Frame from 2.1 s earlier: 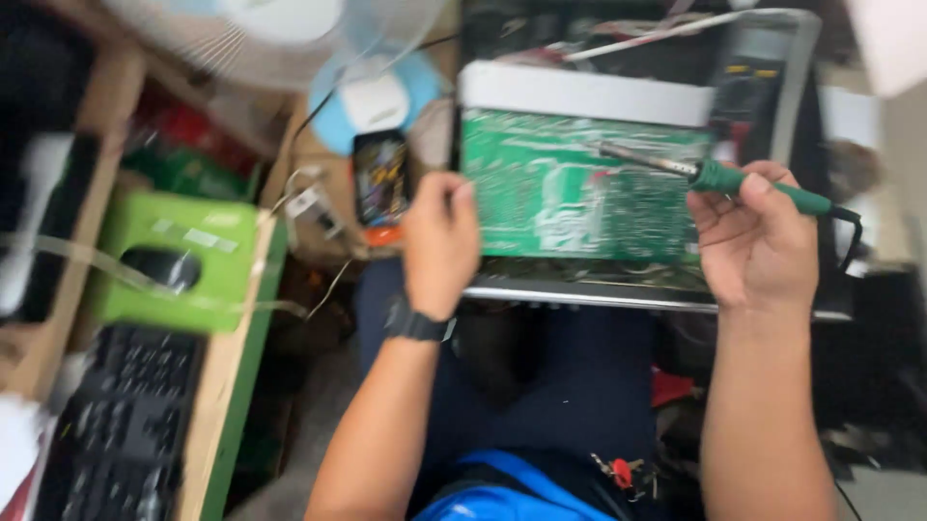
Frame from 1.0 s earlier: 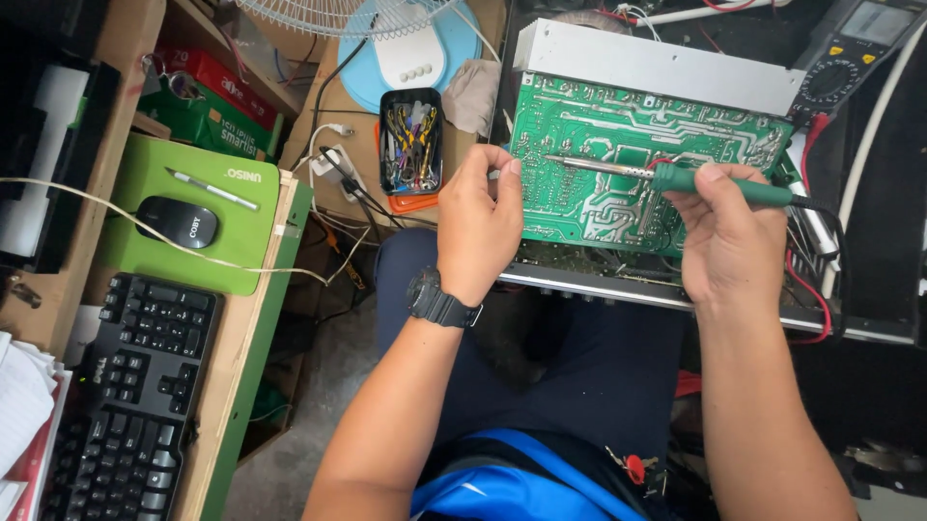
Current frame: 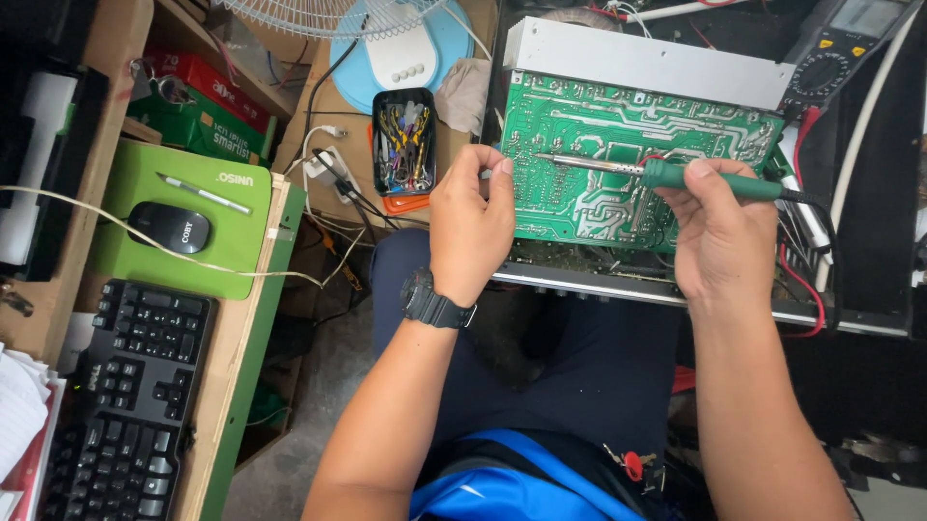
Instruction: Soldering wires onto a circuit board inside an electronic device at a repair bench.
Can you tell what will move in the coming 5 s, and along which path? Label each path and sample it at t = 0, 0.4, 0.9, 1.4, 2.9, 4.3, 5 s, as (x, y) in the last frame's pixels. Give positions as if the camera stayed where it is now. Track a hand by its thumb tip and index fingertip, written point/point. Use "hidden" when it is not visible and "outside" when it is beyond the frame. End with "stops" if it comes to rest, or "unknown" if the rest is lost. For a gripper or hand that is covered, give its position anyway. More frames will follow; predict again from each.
green-handled soldering iron: (660, 172) (660, 173) (666, 174) (662, 174) (665, 172) (679, 168) (664, 170)
right hand: (695, 164)/(706, 170) (694, 165)/(706, 169) (701, 167)/(709, 171) (695, 165)/(705, 171) (699, 166)/(706, 171) (717, 161)/(710, 167) (699, 160)/(704, 168)

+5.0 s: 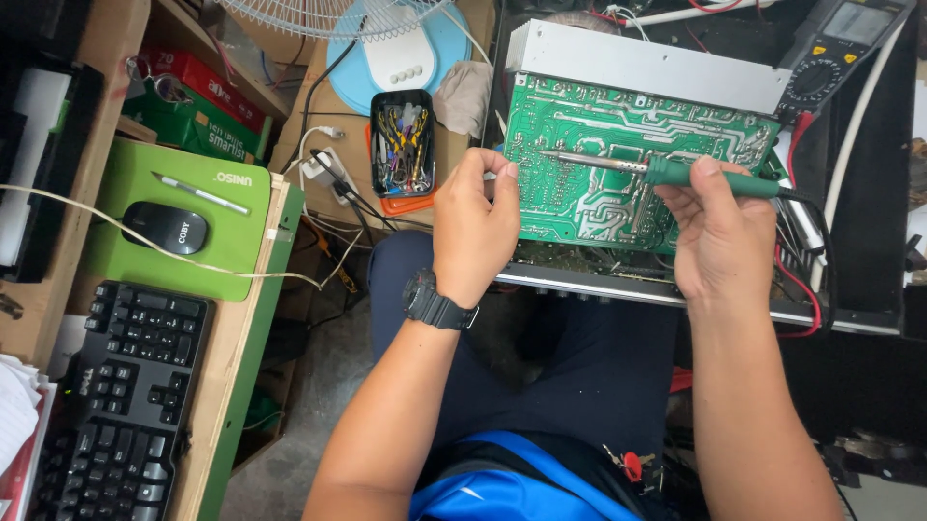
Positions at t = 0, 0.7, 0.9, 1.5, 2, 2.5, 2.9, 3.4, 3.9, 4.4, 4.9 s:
green-handled soldering iron: (665, 171) (664, 171) (671, 170) (665, 170) (664, 169) (681, 171) (666, 171) (663, 170) (669, 167) (676, 170) (812, 183)
right hand: (700, 161)/(704, 169) (699, 161)/(704, 168) (706, 161)/(707, 168) (701, 160)/(704, 168) (703, 160)/(705, 167) (717, 164)/(718, 173) (704, 162)/(705, 168) (698, 161)/(701, 167) (708, 158)/(704, 166) (715, 161)/(715, 169) (868, 178)/(872, 188)

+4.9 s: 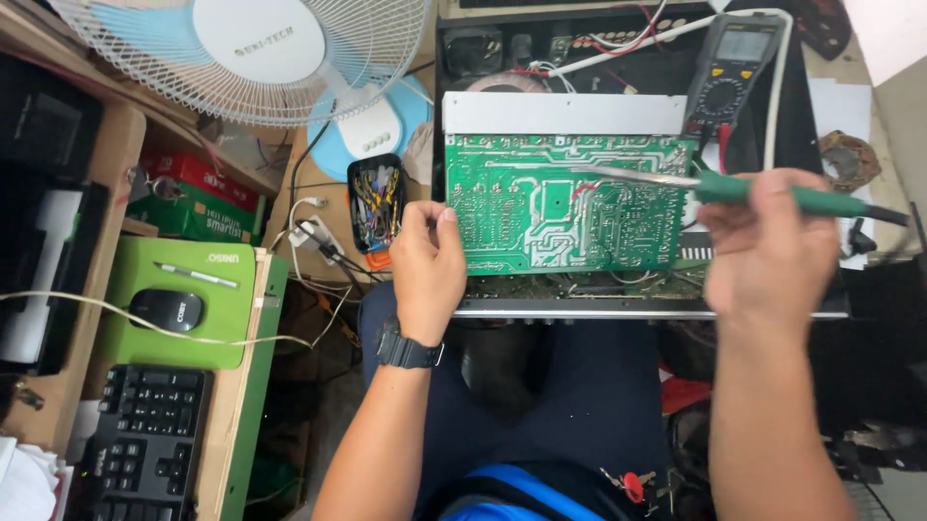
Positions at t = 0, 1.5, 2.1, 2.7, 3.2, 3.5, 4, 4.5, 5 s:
green-handled soldering iron: (718, 187) outside (922, 172) stops
small coil of solder wire: (432, 226) (428, 234) (431, 239) hidden hidden hidden (502, 288) (493, 275) (460, 269)
left hand: (447, 214)/(447, 220) (449, 218)/(447, 225) (447, 218)/(449, 215) (545, 247)/(546, 243) (556, 230)/(572, 211) (549, 241)/(568, 197) (487, 212)/(510, 216) (487, 248)/(504, 246) (445, 246)/(456, 246)
right hand: (764, 175)/(772, 184) outside (840, 206)/outside (564, 248)/(551, 226) (554, 254)/(557, 257) (545, 276)/(550, 264) (535, 242)/(530, 243) (508, 239)/(499, 236) (478, 263)/(474, 260)

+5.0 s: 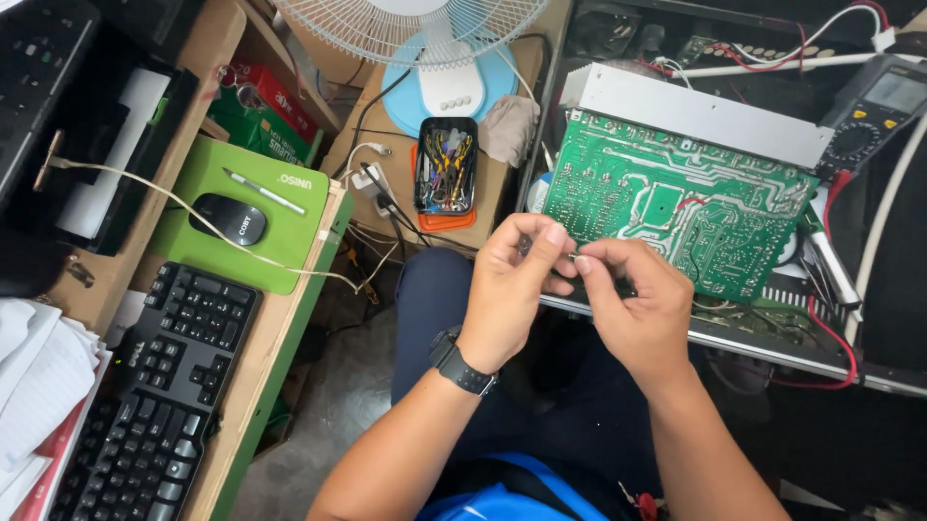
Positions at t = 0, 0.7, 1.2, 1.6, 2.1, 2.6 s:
small coil of solder wire: (565, 256) (534, 268) (592, 264) (593, 252) (562, 234) (641, 237)
left hand: (557, 228)/(562, 231) (528, 225)/(531, 231) (590, 248)/(585, 248) (593, 240)/(592, 241) (555, 205)/(555, 208) (633, 224)/(638, 216)
right hand: (587, 254)/(585, 251) (607, 248)/(596, 260) (618, 263)/(621, 248) (609, 243)/(612, 255) (625, 228)/(624, 243) (634, 249)/(639, 233)

